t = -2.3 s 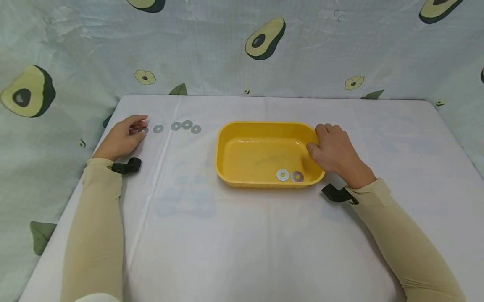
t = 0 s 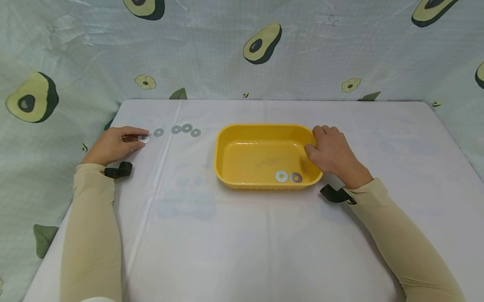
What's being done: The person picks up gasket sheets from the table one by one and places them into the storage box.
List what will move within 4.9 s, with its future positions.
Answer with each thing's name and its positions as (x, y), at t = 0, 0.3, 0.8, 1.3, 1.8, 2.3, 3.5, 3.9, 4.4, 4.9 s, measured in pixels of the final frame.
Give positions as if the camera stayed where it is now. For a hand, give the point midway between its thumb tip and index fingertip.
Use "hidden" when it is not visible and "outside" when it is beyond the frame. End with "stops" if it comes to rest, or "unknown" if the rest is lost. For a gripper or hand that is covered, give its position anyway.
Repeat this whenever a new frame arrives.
silver metal washer: (144, 138) (142, 138) (142, 139) (143, 138) (146, 136) (152, 134) (181, 134) (191, 134) (202, 135) (223, 141)
left hand: (144, 138) (144, 139) (143, 139) (143, 139) (146, 137) (151, 134) (182, 135) (191, 135) (202, 137) (222, 144)

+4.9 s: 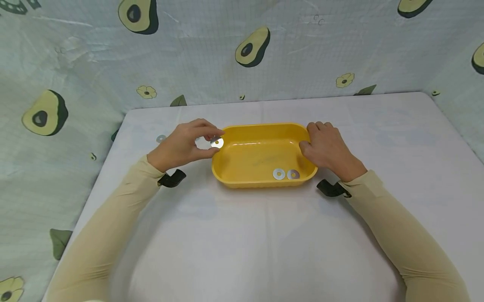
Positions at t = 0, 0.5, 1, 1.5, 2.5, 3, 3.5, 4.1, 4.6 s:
silver metal washer: (217, 143) (233, 153) (245, 158) (258, 160) (266, 166) (266, 169) (265, 172) stops
left hand: (217, 145) (233, 153) (245, 159) (258, 160) (268, 168) (268, 170) (267, 174) (267, 174) (262, 163)

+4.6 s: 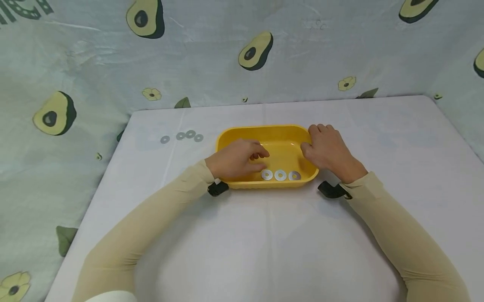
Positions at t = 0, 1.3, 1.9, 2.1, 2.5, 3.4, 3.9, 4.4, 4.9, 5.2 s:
left hand: (264, 164) (212, 135) (183, 120) (175, 120) (168, 126) (166, 138) stops

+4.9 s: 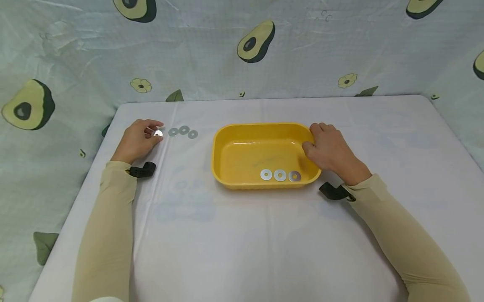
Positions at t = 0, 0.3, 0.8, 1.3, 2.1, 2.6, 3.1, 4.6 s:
silver metal washer: (158, 134) (157, 136) (156, 135) (155, 136) (157, 133) (162, 129) (168, 127) (203, 136)
left hand: (159, 132) (158, 135) (157, 136) (157, 136) (157, 133) (161, 128) (168, 125) (203, 134)

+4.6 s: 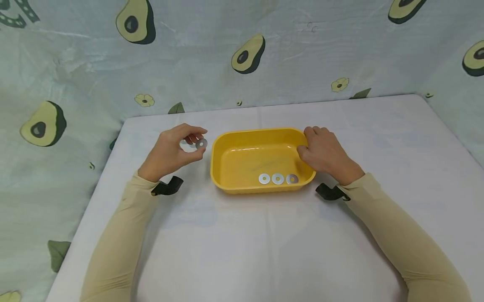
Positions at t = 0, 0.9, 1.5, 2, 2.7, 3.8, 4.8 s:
silver metal washer: (201, 143) (227, 157) (239, 166) (249, 173) (252, 175) stops
left hand: (201, 142) (227, 157) (239, 165) (250, 172) (254, 175) (254, 178) (232, 152)

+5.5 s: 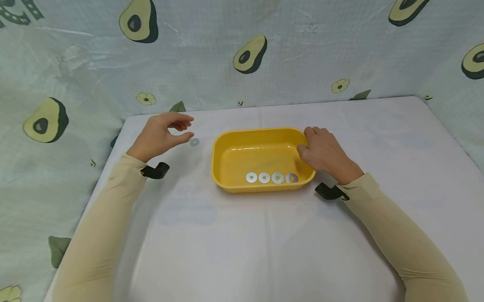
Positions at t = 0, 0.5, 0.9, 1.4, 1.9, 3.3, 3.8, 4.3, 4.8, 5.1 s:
left hand: (189, 129) (178, 133) (178, 135) (178, 137) (178, 138) (176, 140) (177, 140) (174, 147) (172, 150) (171, 150)

